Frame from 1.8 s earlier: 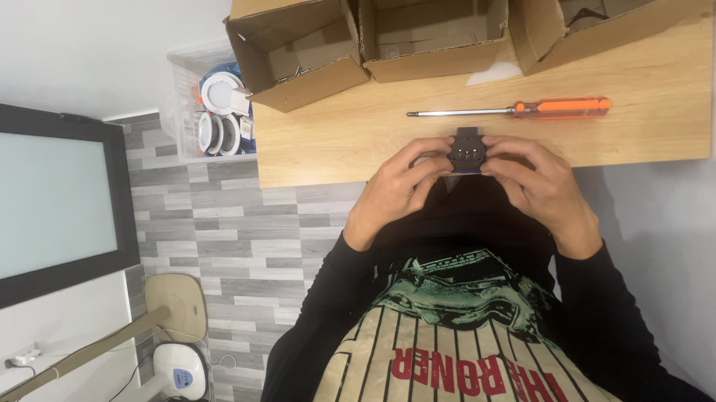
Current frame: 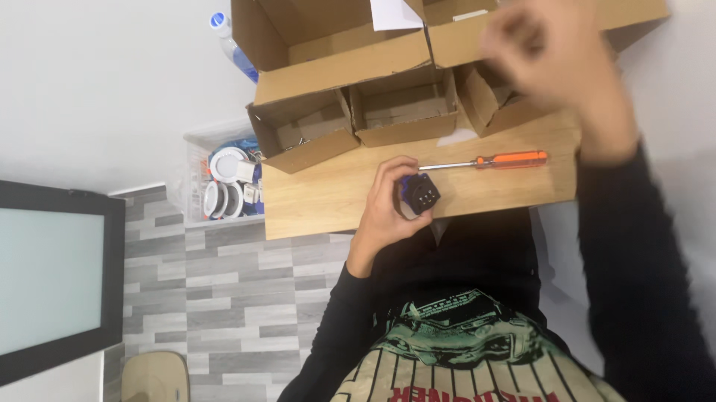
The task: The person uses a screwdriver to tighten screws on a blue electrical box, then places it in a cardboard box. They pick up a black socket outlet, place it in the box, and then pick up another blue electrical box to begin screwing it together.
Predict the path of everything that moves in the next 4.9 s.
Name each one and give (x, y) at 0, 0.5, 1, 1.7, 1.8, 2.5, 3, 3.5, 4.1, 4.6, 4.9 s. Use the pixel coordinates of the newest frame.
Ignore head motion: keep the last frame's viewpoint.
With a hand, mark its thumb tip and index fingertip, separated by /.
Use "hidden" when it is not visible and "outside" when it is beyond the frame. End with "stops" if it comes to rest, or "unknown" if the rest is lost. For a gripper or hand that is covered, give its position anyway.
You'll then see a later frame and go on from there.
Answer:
blue socket outlet with black back: (418, 193) (410, 191) (408, 188) (425, 202) (433, 200) (444, 201) (446, 200) (443, 204) (438, 199) stops
left hand: (431, 207)/(415, 171) (426, 208)/(409, 167) (419, 207)/(400, 160) (434, 226)/(424, 192) (440, 226)/(435, 191) (457, 228)/(452, 194) (460, 221)/(451, 196) (452, 219)/(450, 197) (433, 206)/(446, 189) (434, 207)/(448, 189) (457, 227)/(448, 190)

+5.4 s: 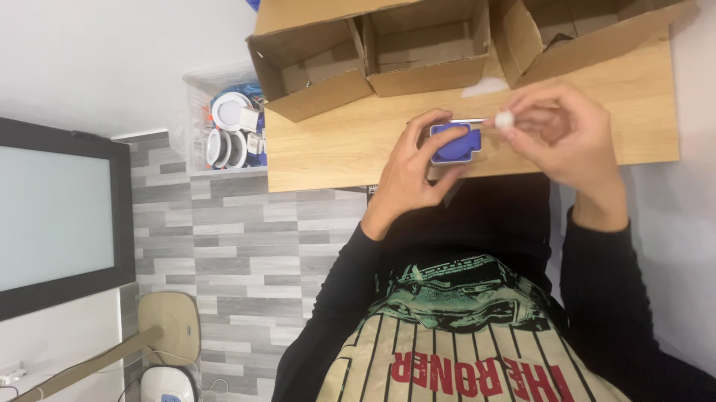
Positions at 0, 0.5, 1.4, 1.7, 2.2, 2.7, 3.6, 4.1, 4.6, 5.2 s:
small gray plastic plug: (505, 119) (488, 149) (480, 150) hidden hidden hidden hidden hidden hidden hidden
orange-handled screwdriver: (484, 121) (484, 121) (484, 121) (484, 121) (513, 121) (449, 94) (335, 47) (456, 35) (511, 86) (571, 142)
small metal screw: hidden hidden hidden hidden hidden hidden (290, 68) (332, 70) (377, 135) (396, 160)
left hand: (464, 169)/(463, 130) (461, 166)/(460, 136) (463, 174)/(458, 149) (469, 173)/(468, 146) (469, 175)/(466, 143) (468, 160)/(462, 127) (453, 148)/(450, 122) (429, 157)/(418, 120) (384, 144)/(378, 121) (397, 169)/(393, 158)
right hand: (503, 133)/(510, 110) (490, 157)/(492, 143) (485, 150)/(486, 143) (507, 136)/(521, 119) (544, 125)/(554, 113) unknown

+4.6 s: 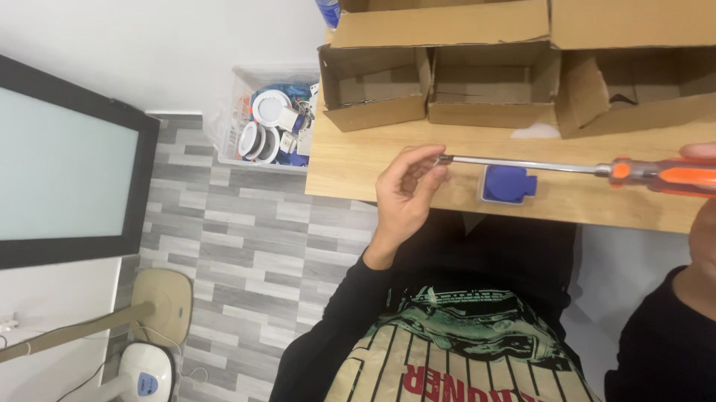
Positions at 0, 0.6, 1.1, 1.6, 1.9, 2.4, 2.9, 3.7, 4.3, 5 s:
orange-handled screwdriver: (577, 138) (623, 198) (676, 197) (628, 174) (611, 178) (603, 167) (602, 174) (602, 184) (611, 183) (602, 170)
small metal screw: (437, 161) (446, 187) (502, 212) (535, 204) (547, 207) (536, 202) (541, 204) (547, 205) (552, 207) hidden
left hand: (443, 170)/(442, 147) (452, 197)/(451, 186) (505, 227)/(505, 218) (503, 208)/(538, 184) (499, 209)/(538, 180) (500, 212)/(536, 181) stops

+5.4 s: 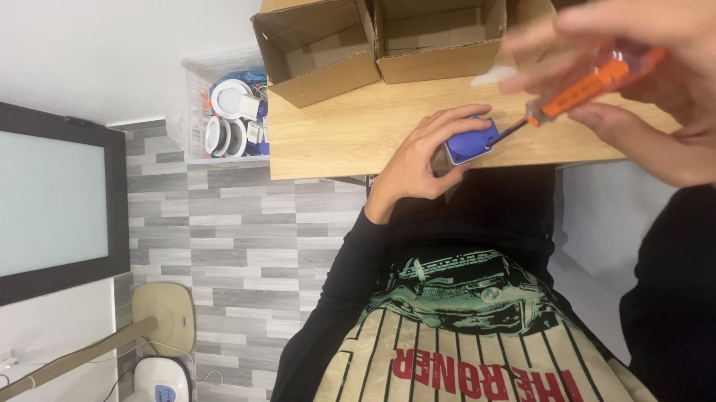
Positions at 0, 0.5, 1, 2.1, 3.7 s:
orange-handled screwdriver: (535, 116) (539, 101) (537, 117) (532, 114) (528, 129)
left hand: (464, 167)/(487, 125) (464, 167)/(487, 126) (464, 167)/(487, 126) (466, 167)/(490, 128) (482, 172)/(484, 119)
right hand: (577, 100)/(561, 14) (494, 119)/(558, 23) (568, 124)/(564, 24) (510, 135)/(546, 46) (551, 106)/(581, 96)

